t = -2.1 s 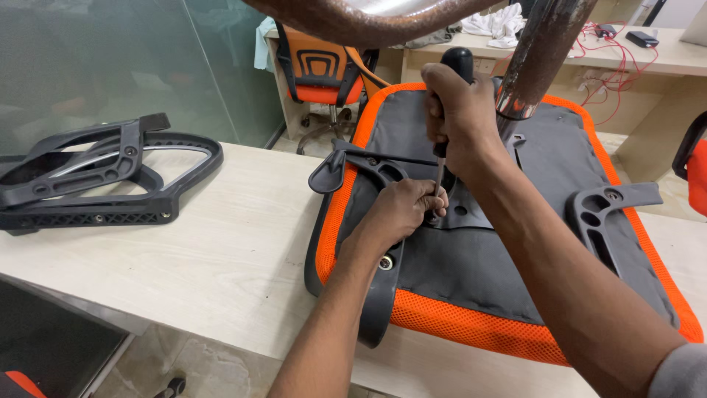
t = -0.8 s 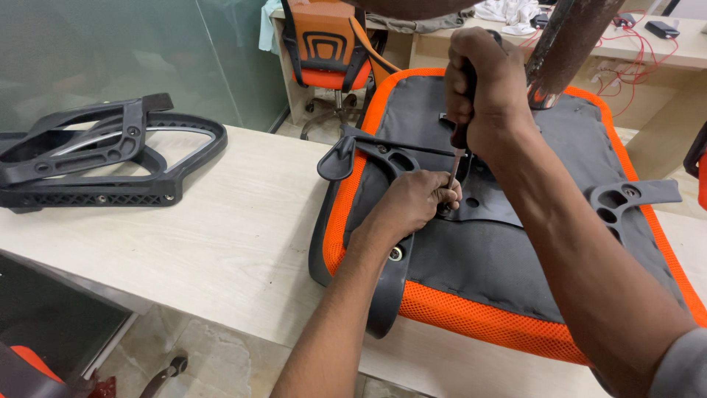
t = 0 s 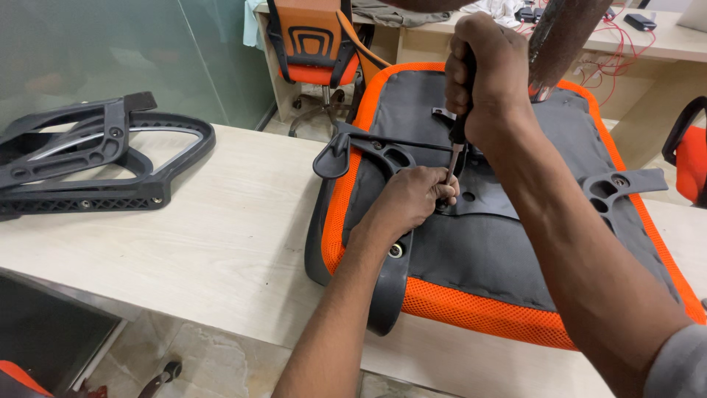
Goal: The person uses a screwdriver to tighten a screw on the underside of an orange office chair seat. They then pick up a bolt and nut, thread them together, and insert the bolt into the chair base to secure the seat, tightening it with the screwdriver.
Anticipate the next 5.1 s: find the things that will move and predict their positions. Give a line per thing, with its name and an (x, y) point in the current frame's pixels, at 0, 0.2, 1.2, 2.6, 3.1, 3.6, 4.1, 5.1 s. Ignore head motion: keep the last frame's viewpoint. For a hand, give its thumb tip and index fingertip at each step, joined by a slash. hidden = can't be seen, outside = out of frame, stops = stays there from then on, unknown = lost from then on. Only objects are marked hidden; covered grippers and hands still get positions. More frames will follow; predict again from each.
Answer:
black-handled screwdriver: (461, 122) (456, 123) (433, 131) outside outside outside outside outside
left hand: (455, 185)/(457, 194) (455, 185)/(455, 194) (457, 188)/(455, 196) outside outside outside outside (652, 353)/(528, 347)
right hand: (463, 30)/(466, 56) (465, 27)/(467, 55) (473, 29)/(475, 59) outside outside outside outside (613, 223)/(586, 221)

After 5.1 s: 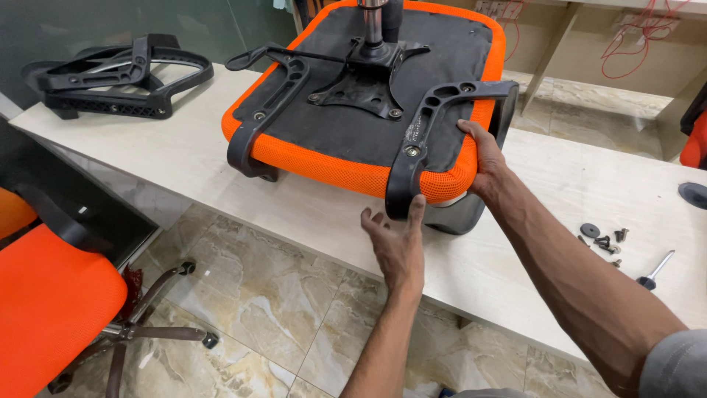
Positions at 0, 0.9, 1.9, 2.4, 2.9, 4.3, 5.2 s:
orange chair seat with armrests: (370, 99) (367, 100) (365, 105) (365, 99) (366, 101) (382, 115) (382, 115)
left hand: (428, 202)/(371, 213) (385, 216)/(332, 184) (335, 184)/(306, 194) (316, 180)/(295, 184) (290, 181)/(283, 185) (590, 244)/(588, 221) (574, 268)/(566, 259)
right hand: (460, 122)/(448, 124) (435, 137)/(427, 135) (520, 83)/(529, 90) (498, 60)/(495, 57) (500, 74)/(499, 74) (634, 215)/(630, 211) (631, 269)/(636, 267)

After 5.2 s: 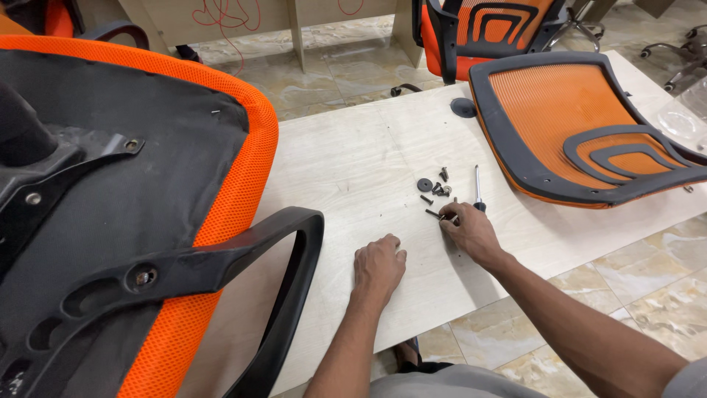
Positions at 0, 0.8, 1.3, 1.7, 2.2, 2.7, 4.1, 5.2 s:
round black plastic washer: (424, 185) (424, 185) (427, 180) (425, 180) (405, 173) (390, 179) (337, 206) (324, 212)
short dark bolt: (437, 189) (437, 189) (437, 189) (437, 189) (439, 186) (428, 168) (342, 201) (331, 209)
left hand: (404, 252)/(395, 244) (429, 226)/(433, 208) (428, 192)/(422, 179) (430, 189)/(421, 177) (410, 174)/(407, 172) (379, 174)/(389, 173) (342, 204)/(335, 196) (328, 210)/(324, 199)
right hand: (441, 223)/(443, 216) (441, 189)/(440, 183) (442, 188)/(441, 185) (440, 188)/(441, 188) (439, 187)/(441, 187) (428, 170)/(424, 166) (347, 200)/(346, 193) (336, 207)/(334, 203)

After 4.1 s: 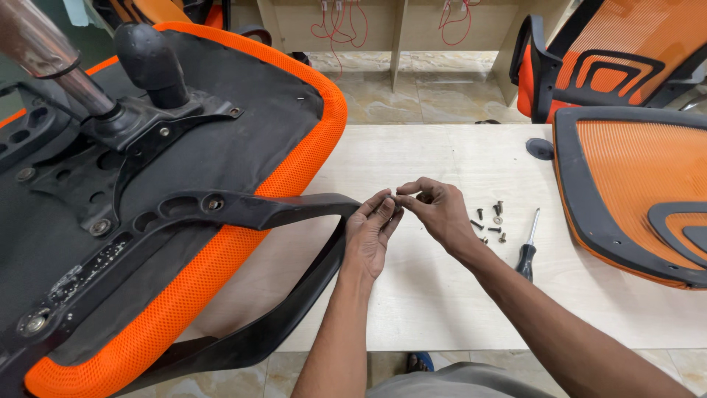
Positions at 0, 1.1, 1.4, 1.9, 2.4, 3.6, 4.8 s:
round black plastic washer: (390, 202) (377, 204) (383, 203) (385, 211) (386, 211) (388, 226) (395, 219)
short dark bolt: (394, 198) (381, 202) (386, 201) (390, 209) (390, 209) (391, 222) (406, 221)
left hand: (394, 201)/(391, 194) (380, 203)/(379, 195) (388, 204)/(386, 194) (393, 208)/(391, 201) (391, 208)/(391, 204) (392, 221)/(393, 219) (414, 227)/(403, 212)
right hand: (399, 199)/(401, 194) (388, 202)/(387, 198) (392, 190)/(403, 207) (395, 209)/(395, 211) (396, 206)/(395, 210) (400, 225)/(397, 224) (415, 222)/(412, 228)

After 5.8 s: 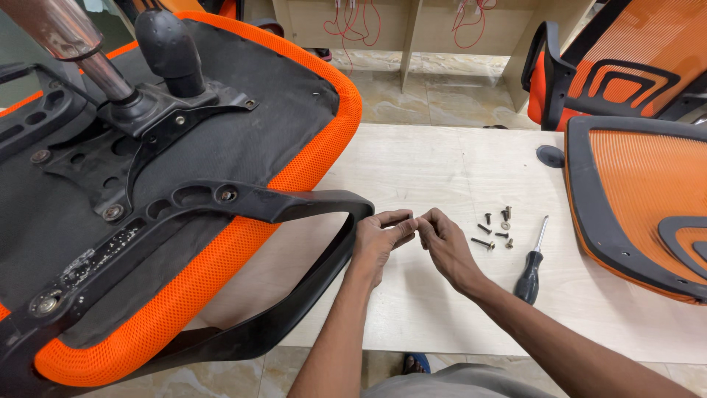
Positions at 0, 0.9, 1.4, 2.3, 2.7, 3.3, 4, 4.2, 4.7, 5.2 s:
right hand: (417, 217)/(421, 235) (423, 210)/(421, 237) (415, 220)/(421, 236) (420, 220)/(423, 232) (427, 215)/(423, 220) (424, 213)/(426, 235) (417, 216)/(419, 221) (419, 212)/(423, 219) (415, 212)/(413, 219) (414, 223)/(410, 225)

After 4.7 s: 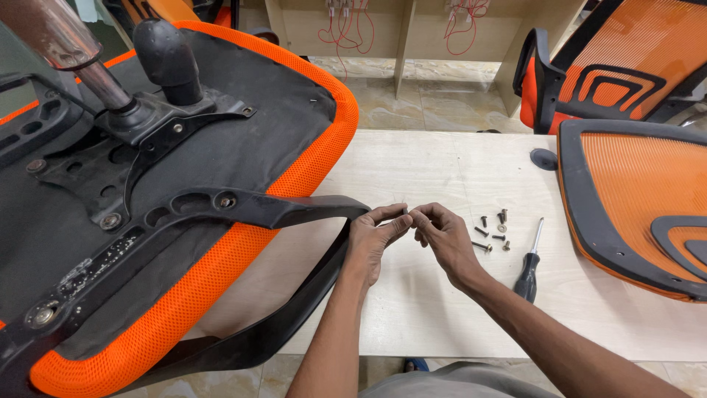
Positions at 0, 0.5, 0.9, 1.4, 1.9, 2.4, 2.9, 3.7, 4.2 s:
round black plastic washer: (397, 218) (397, 222) (403, 220) (404, 226) (400, 242) (405, 251) (403, 233) (409, 232) (417, 252)
short dark bolt: (408, 213) (408, 218) (415, 219) (417, 228) (411, 238) (412, 245) (410, 235) hidden hidden
left hand: (413, 219)/(407, 208) (415, 227)/(406, 216) (421, 228)/(414, 213) (415, 236)/(414, 218) (415, 235)/(409, 235) (410, 231)/(414, 247) (414, 249)/(405, 222) (423, 219)/(406, 249) (413, 227)/(417, 260)
right hand: (411, 213)/(408, 219) (410, 223)/(406, 226) (421, 220)/(415, 225) (420, 227)/(413, 235) (412, 239)/(406, 242) (415, 248)/(412, 244) (413, 230)/(405, 239) (422, 220)/(411, 245) (422, 240)/(424, 259)

